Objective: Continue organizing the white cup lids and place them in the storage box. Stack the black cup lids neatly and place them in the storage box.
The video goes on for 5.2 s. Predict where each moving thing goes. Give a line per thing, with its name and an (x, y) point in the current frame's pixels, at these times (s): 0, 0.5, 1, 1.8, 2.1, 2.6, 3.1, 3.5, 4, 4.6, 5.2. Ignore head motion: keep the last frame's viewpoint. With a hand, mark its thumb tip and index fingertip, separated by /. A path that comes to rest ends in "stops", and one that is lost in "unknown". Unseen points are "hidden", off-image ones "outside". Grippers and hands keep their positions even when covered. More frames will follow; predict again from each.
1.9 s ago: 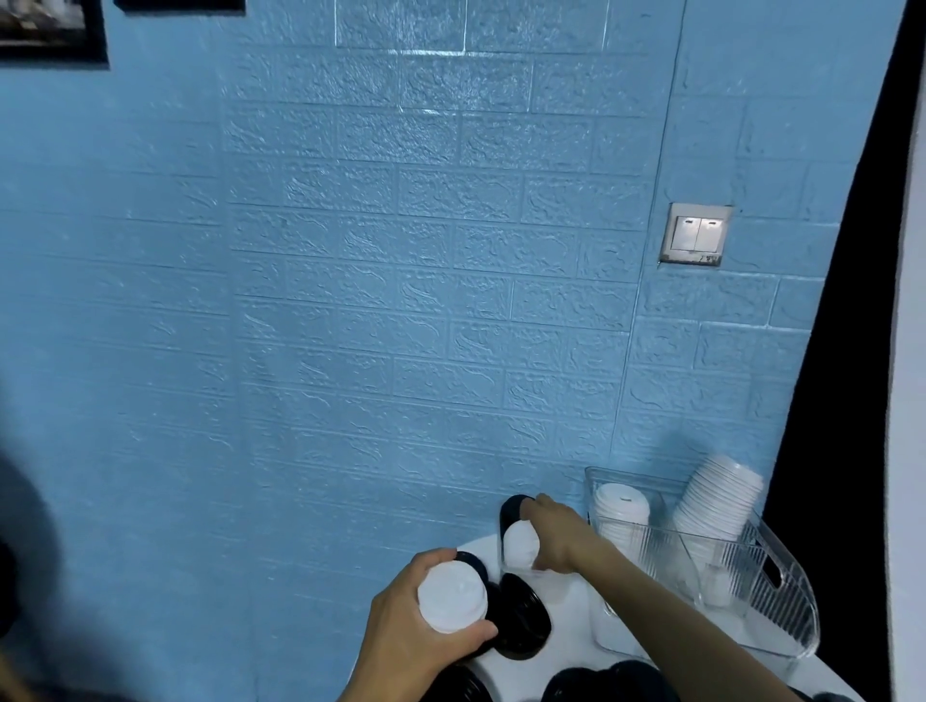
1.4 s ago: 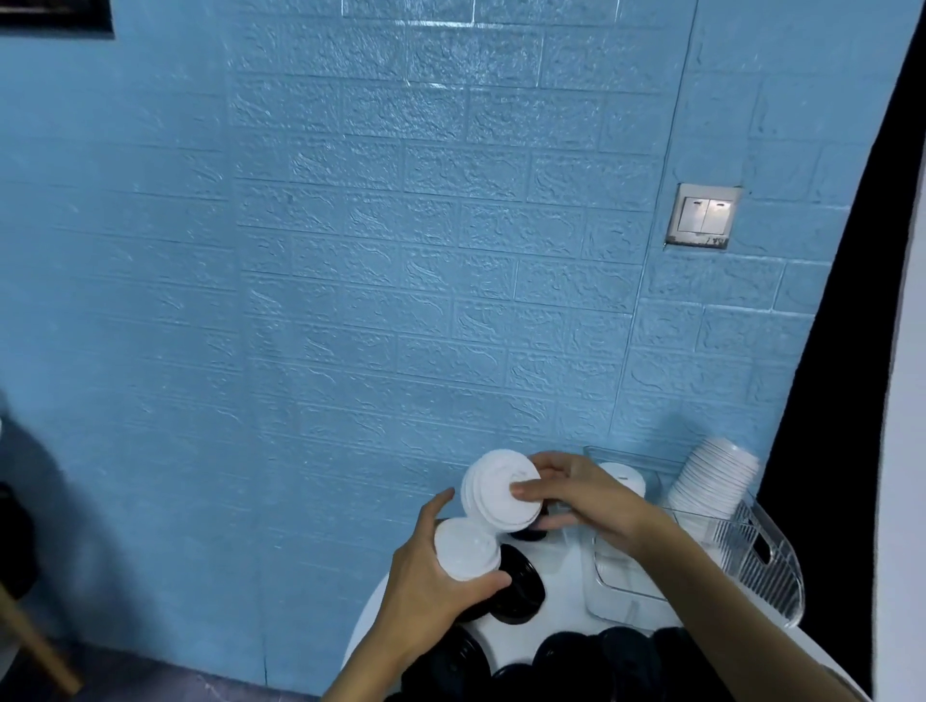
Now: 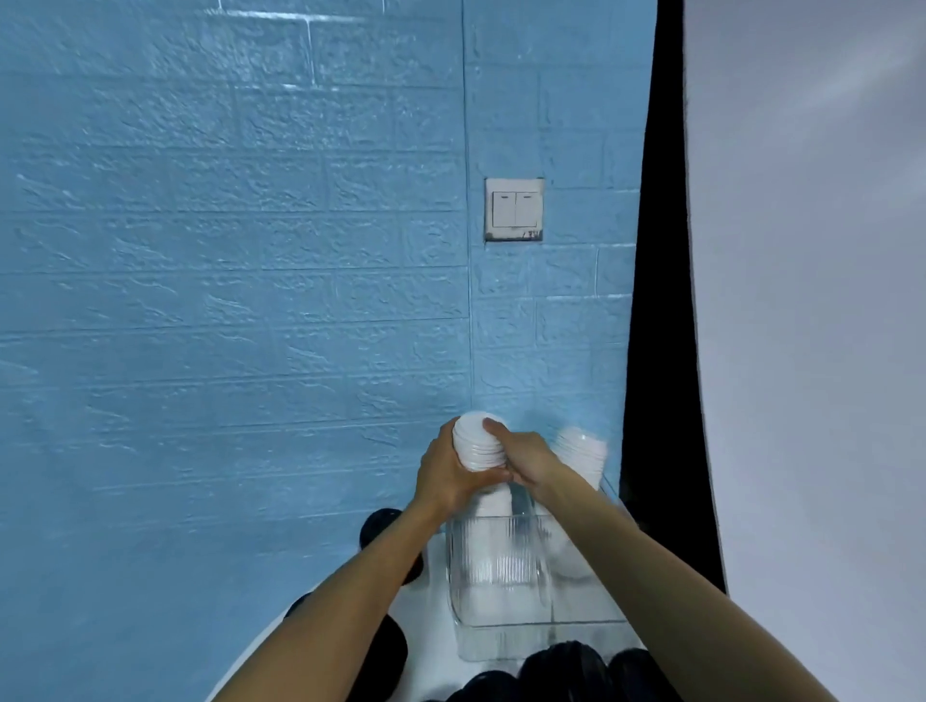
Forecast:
stack of white cup lids: (480, 446) (486, 458) (483, 465) (481, 475) stops
few nested white cup lids: (479, 428) (487, 441) (484, 451) hidden hidden hidden hidden hidden hidden hidden hidden
single white cup lid: hidden hidden hidden hidden hidden outside outside outside outside outside (475, 444)
left hand: (519, 477)/(471, 423) (519, 491)/(474, 427) (510, 486)/(473, 441) (496, 483)/(453, 415) (463, 527)/(425, 431) (503, 696)/(470, 570) outside outside outside outside outside
right hand: (480, 424)/(486, 445) (491, 433)/(499, 457) (487, 445)/(499, 461) (479, 420)/(509, 426) (497, 526)/(515, 477) (626, 676)/(627, 627) outside outside outside outside (457, 462)/(478, 416)

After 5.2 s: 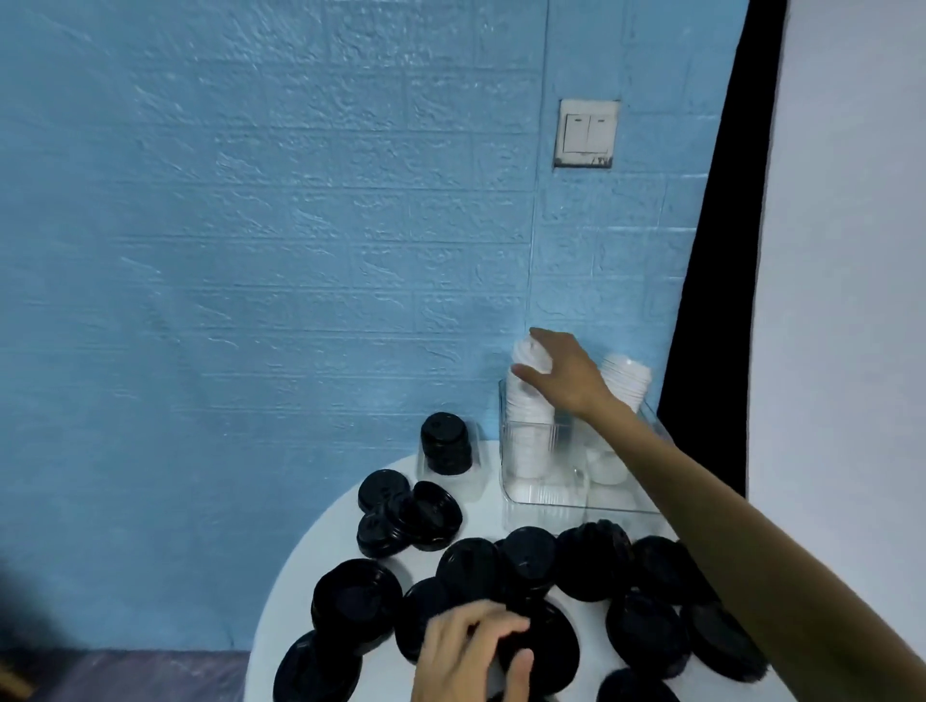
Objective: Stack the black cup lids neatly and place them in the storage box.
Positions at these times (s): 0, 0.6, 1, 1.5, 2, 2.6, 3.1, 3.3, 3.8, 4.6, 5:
black cup lid: (637, 688) (637, 688) (637, 688) outside outside outside outside hidden hidden hidden hidden
black cup lid: (541, 644) (541, 644) (541, 644) (541, 644) (541, 644) (541, 644) (541, 644) (551, 620) (549, 614) (521, 687) (504, 698)
left hand: (540, 669)/(541, 635) (526, 656)/(536, 646) (552, 689)/(542, 645) outside/(550, 686) outside/(534, 656) outside/(522, 664) outside/(535, 686) outside/(535, 694) outside/(520, 689) outside/(503, 642) outside/(492, 648)
right hand: (514, 369)/(534, 334) (504, 372)/(522, 347) (580, 529)/(582, 477) outside/(611, 661) outside/(550, 692) outside outside (535, 655)/(551, 616) (535, 648)/(533, 578) (550, 664)/(529, 649) (535, 689)/(514, 671)

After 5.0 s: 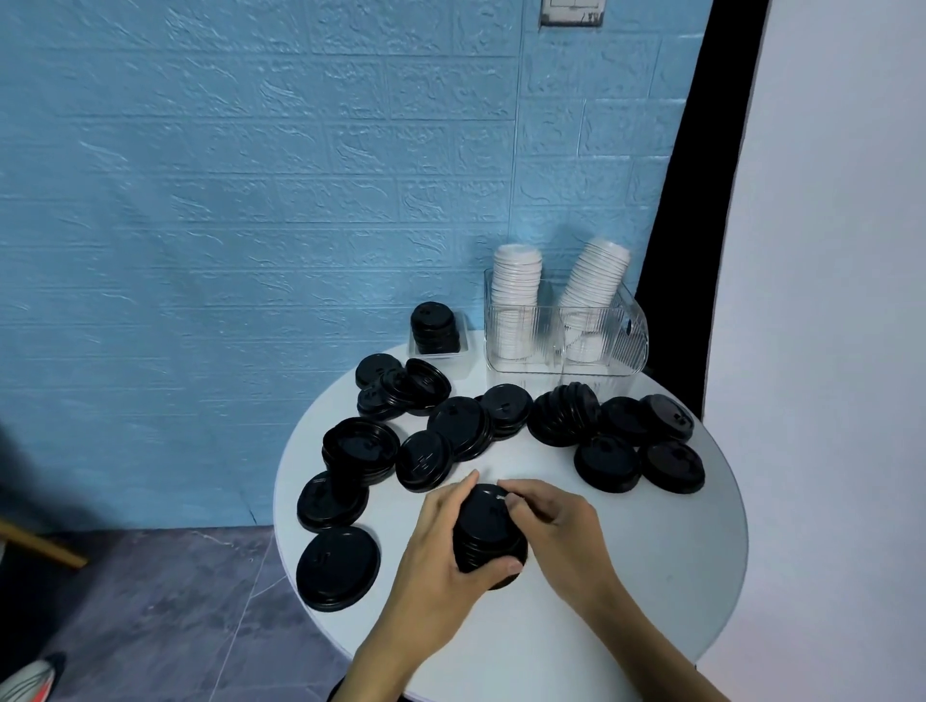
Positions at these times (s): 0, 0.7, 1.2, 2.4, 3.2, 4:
black cup lid: (606, 462) (596, 463) (484, 524) hidden hidden hidden
black cup lid: (671, 466) (671, 466) (671, 466) (679, 458) (494, 519) hidden
black cup lid: (667, 417) (667, 417) (667, 417) (667, 417) (667, 417) (532, 500)
left hand: (517, 565)/(478, 469) (526, 573)/(488, 467) (521, 582)/(466, 455) (529, 595)/(510, 501) (520, 586)/(504, 480) (527, 585)/(480, 462)
right hand: (513, 499)/(496, 488) (571, 482)/(600, 439) (470, 565)/(460, 507) (640, 456)/(661, 431) (480, 533)/(469, 514) (505, 526)/(514, 472)

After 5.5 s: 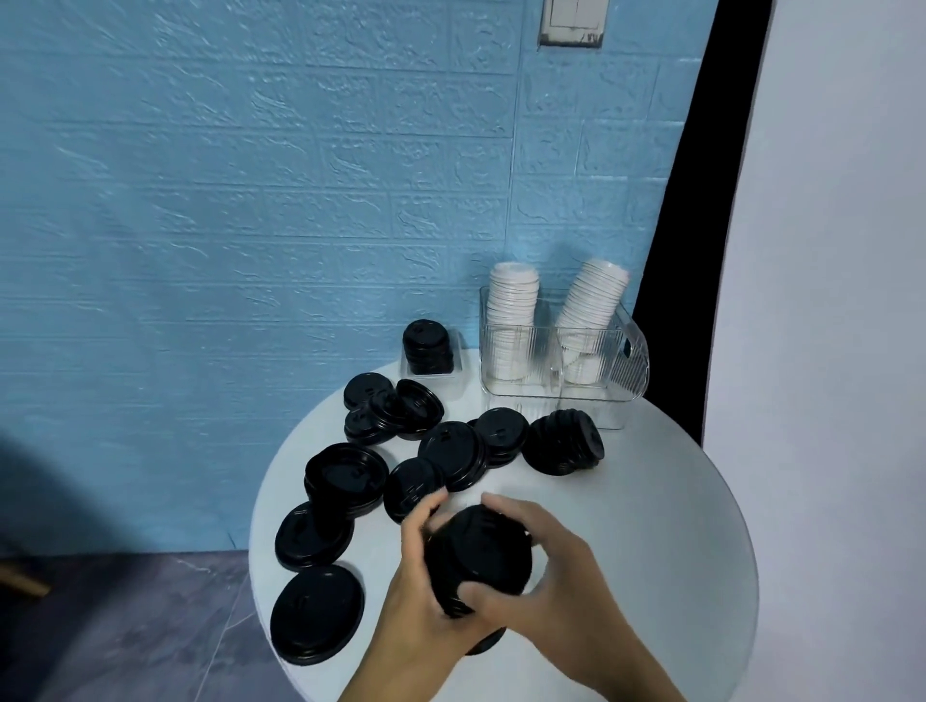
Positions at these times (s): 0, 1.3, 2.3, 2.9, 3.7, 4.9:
bunch of nested black cup lids: (563, 441) (550, 435) (575, 440) (475, 527) (475, 531) hidden
short stack of black cup lids: (501, 436) (501, 436) (501, 436) (501, 436) (501, 436) (480, 460)
left hand: (515, 619)/(458, 494) (520, 629)/(499, 539) (520, 622)/(501, 536) (498, 602)/(448, 487) (515, 602)/(469, 502) (516, 608)/(469, 496)
right hand: (467, 599)/(479, 505) (518, 456)/(559, 411) (549, 458)/(569, 415) (457, 588)/(453, 506) (508, 440)/(503, 432) (474, 485)/(487, 451)

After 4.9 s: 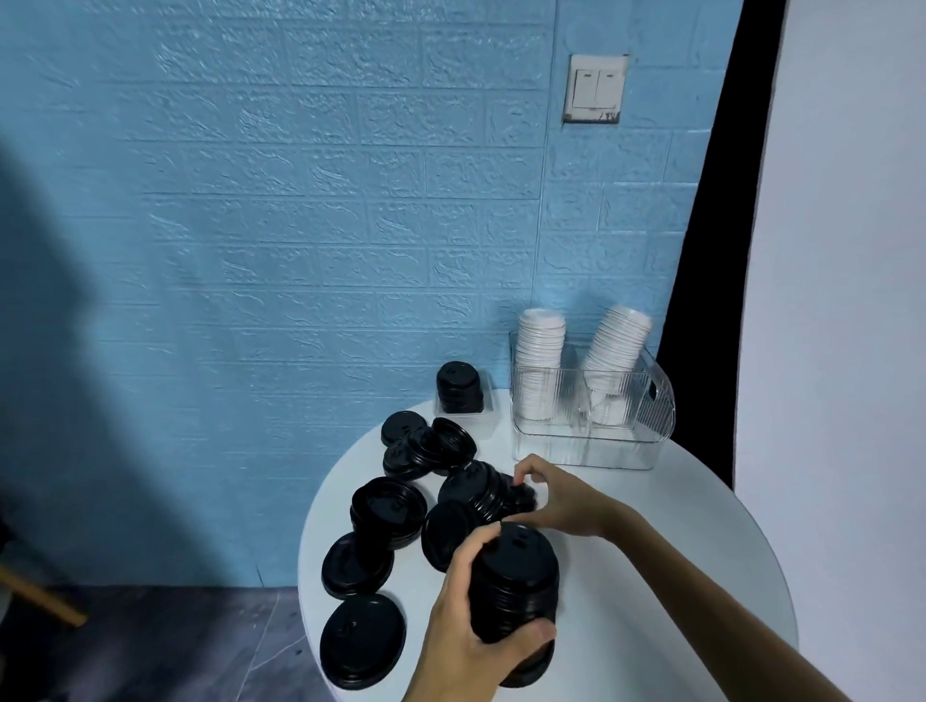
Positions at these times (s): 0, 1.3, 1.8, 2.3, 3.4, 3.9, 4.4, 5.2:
main stack of black cup lids: (515, 593) (513, 589) (518, 592) (523, 595) (527, 558) (540, 578) stops
short stack of black cup lids: (514, 496) (513, 548) hidden hidden hidden hidden hidden hidden
short stack of black cup lids: (472, 491) (472, 491) (467, 497) (491, 499) hidden (510, 503) (510, 503) (537, 471)
right hand: (508, 522)/(520, 489) (500, 574)/(481, 496) (471, 527)/(443, 477) (491, 523)/(479, 473) (552, 694)/(554, 551) (543, 687)/(535, 564) (591, 623)/(550, 562) (512, 474)/(501, 446)

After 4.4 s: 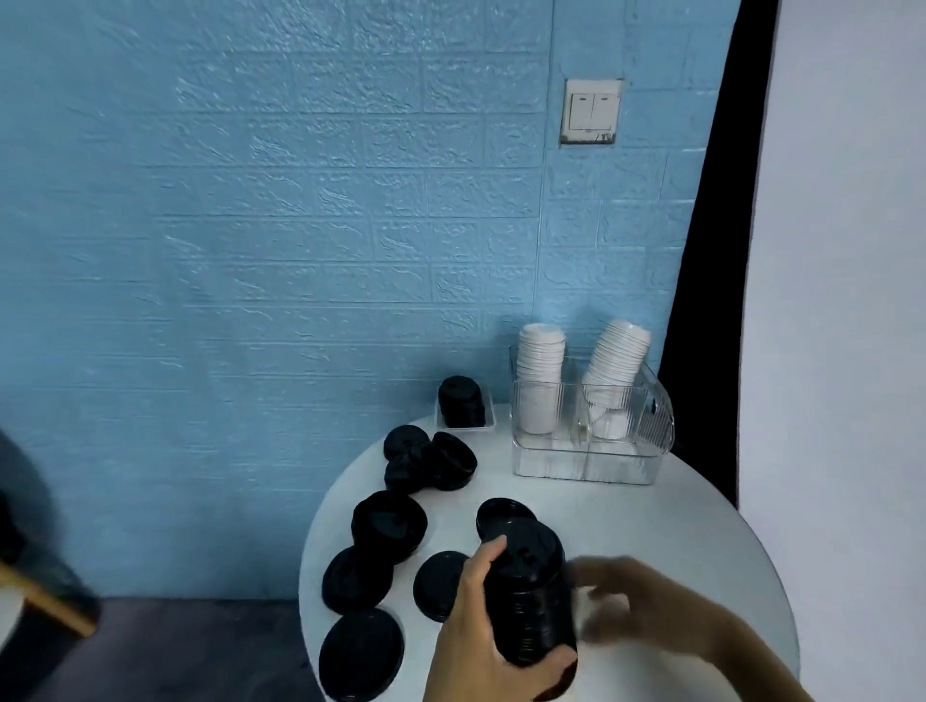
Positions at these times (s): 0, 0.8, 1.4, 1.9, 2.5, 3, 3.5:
short stack of black cup lids: (503, 515) (532, 485) (525, 513) (532, 533) hidden hidden hidden
black cup lid: (440, 585) (440, 585) (440, 585) (440, 585) (440, 585) (440, 585) (479, 513)
left hand: (577, 665)/(508, 542) (581, 662)/(504, 531) (575, 657)/(465, 530) (584, 651)/(483, 528) (599, 622)/(526, 525) (598, 653)/(543, 571) (591, 645)/(538, 562)
right hand: (586, 639)/(546, 576) (509, 488)/(499, 460) (517, 521)/(537, 489) (526, 553)/(514, 502) (529, 580)/(505, 516) unknown

